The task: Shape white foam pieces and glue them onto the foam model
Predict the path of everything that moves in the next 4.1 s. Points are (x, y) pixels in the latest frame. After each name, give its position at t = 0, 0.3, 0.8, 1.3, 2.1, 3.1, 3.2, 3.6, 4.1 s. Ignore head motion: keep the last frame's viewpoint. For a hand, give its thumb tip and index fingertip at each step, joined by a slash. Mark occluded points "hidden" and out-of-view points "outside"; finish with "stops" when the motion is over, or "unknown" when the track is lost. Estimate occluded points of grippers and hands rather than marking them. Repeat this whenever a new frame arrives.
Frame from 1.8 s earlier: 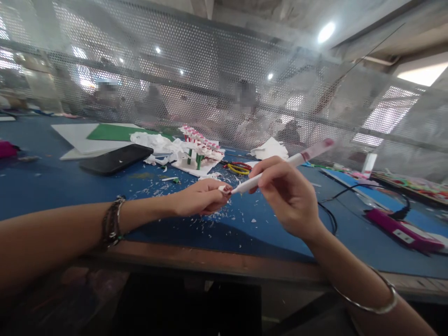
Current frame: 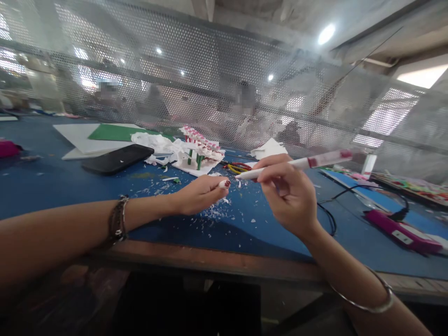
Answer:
white foam strip: (223, 185) (224, 183) (225, 185) (219, 194) (215, 197) (216, 193) stops
right hand: (262, 183)/(260, 185) (261, 184)/(260, 187) (266, 183)/(265, 185) (268, 182)/(265, 182) (266, 185)/(267, 188) (263, 183)/(262, 187) (262, 185)/(261, 190) (258, 186)/(253, 191) (264, 183)/(260, 186)

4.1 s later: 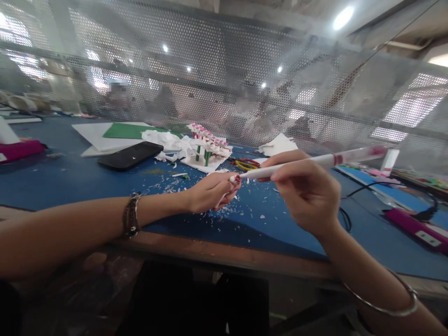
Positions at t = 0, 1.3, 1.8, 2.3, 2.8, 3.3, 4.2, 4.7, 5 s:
white marker with dark red tip: (311, 163) (313, 159) (309, 156) (306, 160) (295, 163) (305, 161) (297, 162) (304, 159) (301, 162)
white foam strip: (227, 189) (234, 172) (233, 170) (231, 170) (232, 169) (232, 177) (223, 191) stops
left hand: (238, 178)/(230, 193) (235, 176)/(233, 182) (234, 176)/(234, 182) (232, 174)/(232, 181) (234, 173)/(233, 180) (240, 179)/(238, 188) (242, 182)/(229, 192) stops
right hand: (274, 178)/(270, 181) (279, 170)/(274, 171) (279, 165)/(274, 166) (277, 167)/(271, 168) (271, 173)/(263, 175) (281, 167)/(277, 166) (276, 166)/(274, 166) (279, 167)/(275, 163) (276, 168)/(272, 166)

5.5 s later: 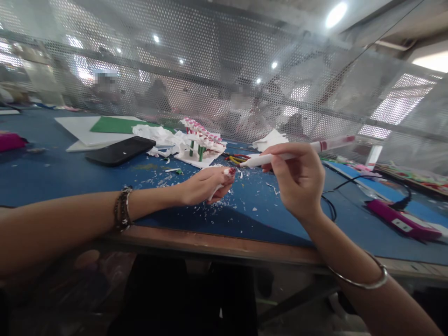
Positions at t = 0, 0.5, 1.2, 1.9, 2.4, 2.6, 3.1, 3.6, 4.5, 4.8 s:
white marker with dark red tip: (297, 152) (283, 155) (291, 151) (284, 152) (275, 156) (278, 155) (282, 151) (241, 179) (242, 182) (242, 182)
white foam strip: (218, 185) (219, 182) (225, 183) (224, 182) (225, 182) (225, 180) (224, 161) (204, 137) (205, 157) (204, 158)
left hand: (234, 174)/(222, 187) (233, 168)/(225, 184) (235, 174)/(231, 187) (234, 173)/(230, 182) (234, 175)/(230, 182) (233, 175)/(228, 183) (228, 164)/(224, 169) (211, 140)/(205, 148) (206, 162)/(199, 170) (206, 162)/(201, 171)
right hand: (270, 161)/(267, 155) (265, 163)/(262, 158) (270, 156)/(266, 154) (269, 155)/(266, 156) (266, 157)/(263, 161) (266, 156)/(264, 161) (273, 150)/(272, 156) (238, 174)/(241, 183) (232, 160)/(235, 158) (230, 157)/(233, 154)

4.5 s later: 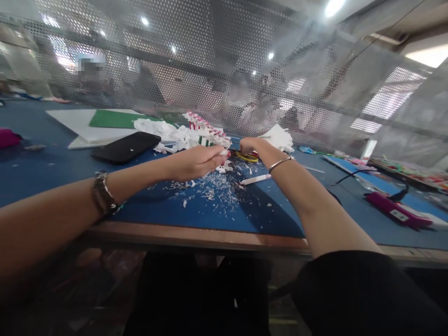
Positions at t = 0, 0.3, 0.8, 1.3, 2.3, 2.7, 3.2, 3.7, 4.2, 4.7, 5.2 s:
yellow and red handled scissors: (244, 156) (244, 155) (262, 132) (266, 130) (264, 156) (263, 159) (264, 162) (263, 164) (261, 168) (257, 171) (257, 170)
white foam strip: (223, 154) (223, 155) (216, 166) (206, 141) (232, 136) (236, 135) (236, 142) (240, 150) (237, 153) (237, 159) (236, 159)
foam model with pink roof and green pillars: (206, 134) (206, 134) (206, 122) (196, 111) (208, 130) stops
left hand: (225, 160)/(216, 168) (225, 160)/(218, 169) (228, 152)/(225, 168) (218, 132)/(212, 144) (241, 136)/(237, 150) (239, 138)/(237, 152) (239, 143)/(234, 155) (241, 154)/(236, 167) (239, 157)/(236, 166) (240, 163)/(235, 175) (238, 163)/(234, 172)
right hand: (239, 155)/(240, 153) (237, 153)/(238, 150) (259, 137)/(265, 138) (261, 134)/(266, 141) (242, 175)/(249, 164) (240, 173)/(251, 165) (240, 170)/(254, 176) (239, 175)/(252, 166) (238, 170)/(253, 175) (235, 175)/(250, 172) (245, 170)/(254, 173)

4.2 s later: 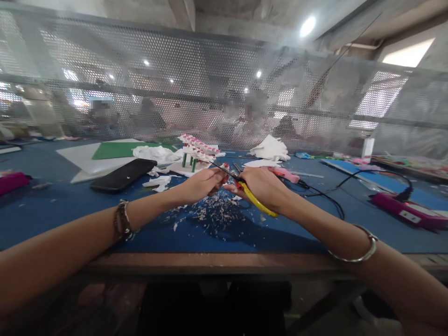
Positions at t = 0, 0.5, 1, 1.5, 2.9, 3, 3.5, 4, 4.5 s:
yellow and red handled scissors: (243, 185) (239, 188) (242, 186) (244, 190) (245, 168) (240, 164) (233, 165) (224, 167) (224, 167)
white foam strip: (221, 172) (222, 177) (222, 177) (224, 181) (194, 190) (196, 192) (163, 180) stops
tiny red-marked foam piece: hidden hidden hidden hidden hidden hidden hidden (215, 158) (223, 174)
left hand: (226, 174)/(223, 184) (228, 180)/(224, 192) (227, 179)/(224, 189) (226, 183)/(226, 194) (202, 188)/(199, 189) (200, 190)/(198, 191) (187, 178)/(175, 183) (198, 169)/(197, 168) (225, 179)/(229, 180)
right hand: (227, 187)/(244, 189) (225, 192)/(241, 187) (235, 186)/(246, 187) (234, 189)/(250, 191) (245, 168)/(249, 166) (237, 165)/(242, 163) (207, 174)/(202, 172) (215, 166)/(212, 164) (225, 182)/(224, 180)

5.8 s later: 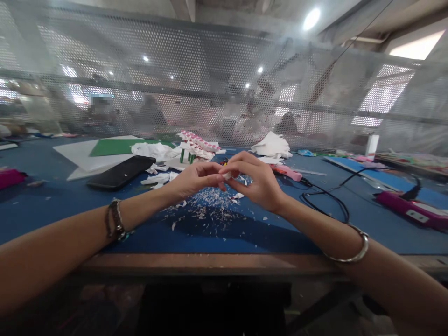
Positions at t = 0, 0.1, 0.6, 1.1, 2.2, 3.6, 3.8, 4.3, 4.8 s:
yellow and red handled scissors: (225, 164) (225, 164) (225, 164) (225, 164) (234, 168) (243, 177) stops
tiny red-marked foam piece: (226, 175) (226, 175) (223, 174) (225, 177) (221, 168) (216, 155) (216, 156) (217, 159) (217, 160)
left hand: (227, 180)/(228, 179) (226, 177)/(230, 174) (226, 178)/(226, 174) (228, 182)/(226, 175) (222, 168)/(224, 166) (217, 158)/(218, 155) (219, 160)/(219, 157) (221, 163)/(219, 164) (220, 162)/(218, 164)
right hand: (225, 179)/(220, 178) (226, 178)/(221, 177) (227, 175)/(223, 174) (227, 175)/(226, 176) (247, 171)/(246, 171) (232, 185)/(245, 179) (232, 185)/(245, 179) (231, 186)/(246, 186) (231, 182)/(248, 188)

